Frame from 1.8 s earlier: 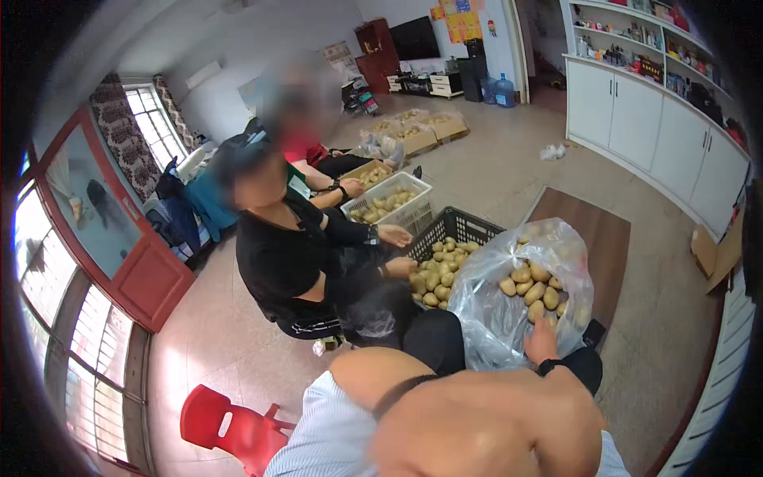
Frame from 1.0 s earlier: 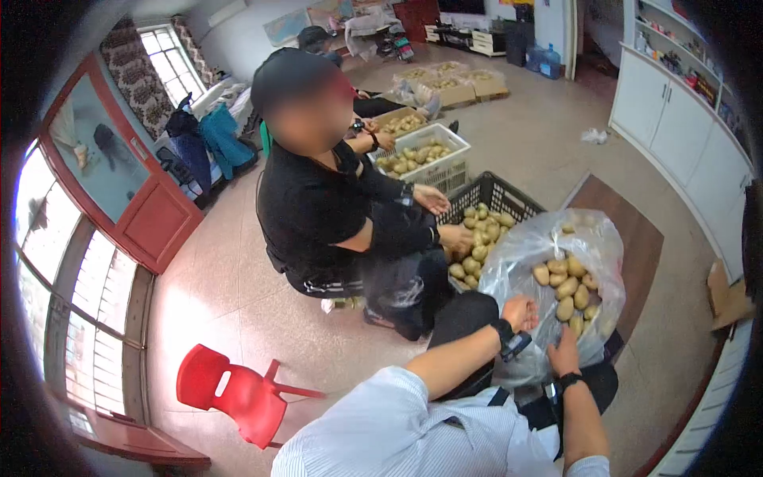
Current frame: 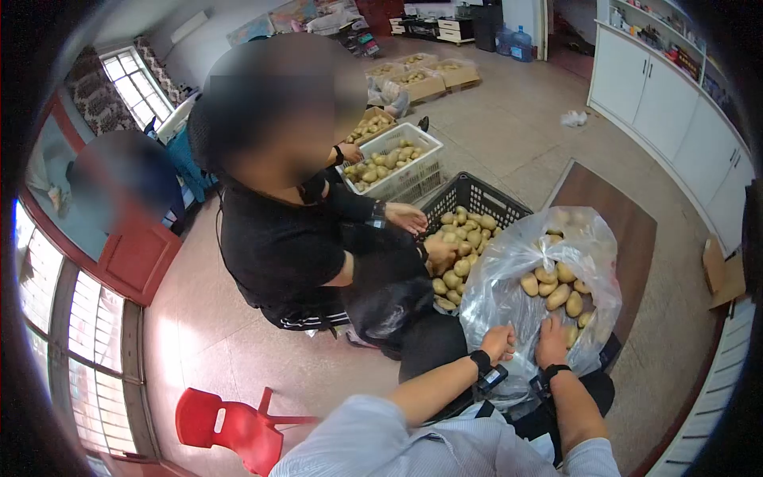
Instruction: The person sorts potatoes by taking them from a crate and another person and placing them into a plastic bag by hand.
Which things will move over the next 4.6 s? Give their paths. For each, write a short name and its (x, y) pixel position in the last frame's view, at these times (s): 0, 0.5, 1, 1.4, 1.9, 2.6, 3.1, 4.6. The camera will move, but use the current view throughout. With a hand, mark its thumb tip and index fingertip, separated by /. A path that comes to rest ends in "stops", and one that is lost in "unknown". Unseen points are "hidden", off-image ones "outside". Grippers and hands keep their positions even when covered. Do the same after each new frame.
yellow potato: (553, 320) (530, 339) (513, 315) (468, 265) (453, 265) hidden hidden hidden
yellow potato: (571, 336) (571, 336) (571, 336) (571, 336) (571, 336) (571, 336) (545, 354) (495, 281)
yellow potato: hidden hidden hidden (583, 339) (583, 339) (583, 339) (583, 339) (597, 321)
left hand: (510, 326)/(513, 333) (517, 326)/(522, 338) (505, 301)/(516, 306) (458, 254)/(465, 255) (462, 267)/(446, 260) (450, 256)/(450, 255) (491, 271)/(491, 270) (491, 267)/(500, 273)
right hand: (547, 338)/(546, 323) (526, 338)/(534, 331) (537, 344)/(545, 332) (543, 354)/(557, 337) (548, 362)/(565, 349) (553, 369)/(562, 352) (539, 361)/(549, 347) (567, 328)/(584, 316)

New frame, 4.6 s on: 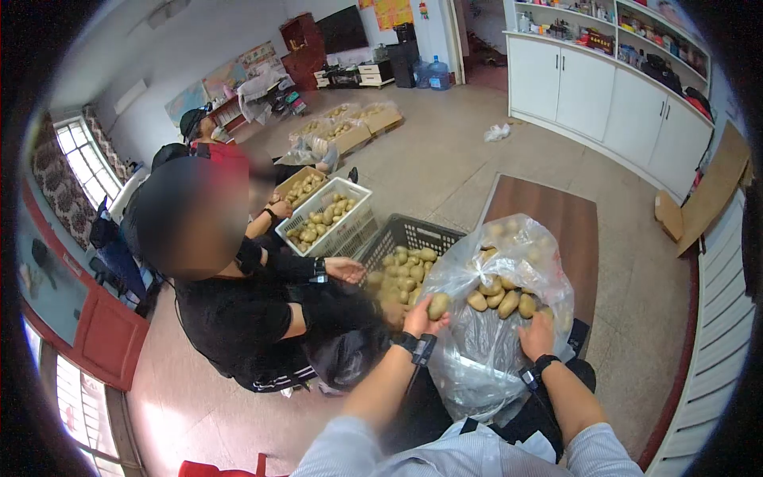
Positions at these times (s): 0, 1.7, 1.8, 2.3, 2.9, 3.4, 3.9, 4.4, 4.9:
yellow potato: (545, 315) (494, 359) (493, 361) (493, 361) (489, 349) (464, 330) (437, 308) (407, 303) hidden
left hand: (429, 295)/(440, 298) (396, 294)/(399, 295) (394, 296)/(397, 298) (404, 293)/(407, 295) (436, 304)/(438, 304) (464, 315)/(470, 325) (433, 298)/(439, 301) (415, 306)/(405, 298) (412, 304)/(397, 303)
right hand: (521, 330)/(534, 313) (502, 368)/(498, 350) (501, 369)/(496, 352) (500, 369)/(497, 352) (491, 355)/(499, 337) (475, 326)/(471, 326) (496, 350)/(496, 336) (509, 361)/(504, 350) (504, 361)/(505, 345)

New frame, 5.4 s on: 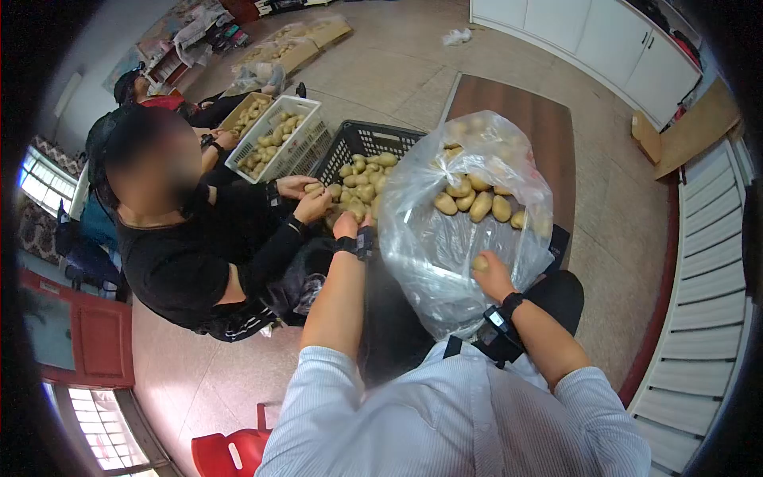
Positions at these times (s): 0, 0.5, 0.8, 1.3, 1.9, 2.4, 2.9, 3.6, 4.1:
yellow potato: (480, 264) (476, 264) (463, 258) (435, 243) hidden hidden hidden hidden hidden
left hand: (363, 215)/(355, 219) (368, 214)/(361, 218) (398, 209)/(402, 211) (439, 226)/(444, 236) (365, 207)/(361, 210) (215, 115)/(244, 100) (470, 143)/(475, 141) (389, 169)/(394, 175) (359, 201)/(364, 207)
right hand: (475, 274)/(481, 255) (471, 268)/(479, 258) (463, 251)/(463, 257) (442, 240)/(439, 239) (476, 271)/(471, 276) (472, 280)/(467, 281) (462, 283)/(460, 280) stops

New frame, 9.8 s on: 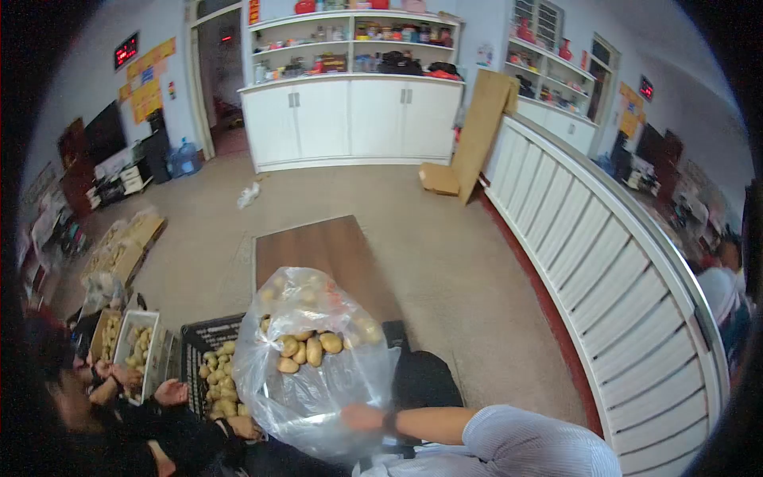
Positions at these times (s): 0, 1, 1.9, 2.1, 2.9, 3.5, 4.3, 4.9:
left hand: (210, 397)/(216, 405) (205, 397)/(210, 404) (195, 396)/(198, 403) (197, 396)/(203, 405) (194, 401)/(202, 407) (181, 465)/(190, 468) outside (186, 474)/(185, 461)

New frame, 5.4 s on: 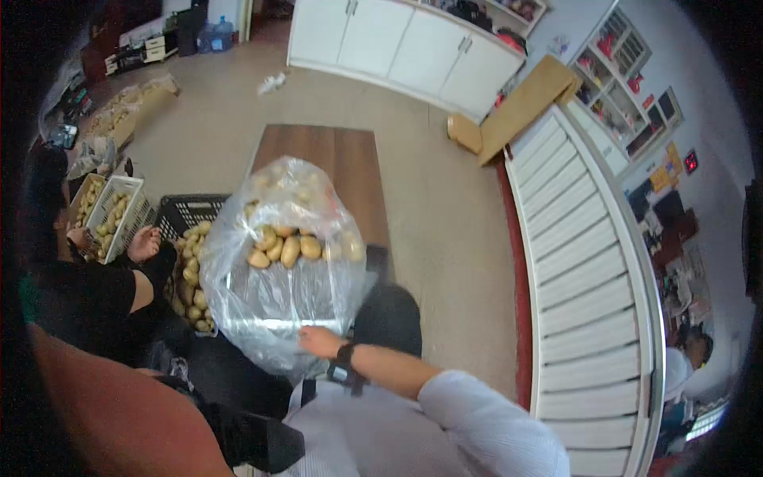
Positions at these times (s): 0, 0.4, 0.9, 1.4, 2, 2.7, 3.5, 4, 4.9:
clear plastic bag of potatoes: (284, 262) (284, 262) (279, 268) (276, 267) (277, 263) (276, 265) (281, 264) (274, 277) (267, 276)
left hand: (170, 387)/(163, 366) (170, 413)/(151, 393) (91, 350)/(64, 327) (261, 303)/(262, 304) (285, 322)/(274, 324) (302, 329)/(301, 340) (293, 328)/(291, 331) (268, 315)/(268, 317) (239, 277)/(243, 282)
right hand: (301, 341)/(302, 333) (299, 342)/(301, 337) (300, 340)/(304, 326) (307, 344)/(316, 330) (312, 338)/(319, 334) (308, 317)/(308, 321) (301, 326)/(307, 329) (304, 339)/(313, 340) (299, 265)/(315, 253)

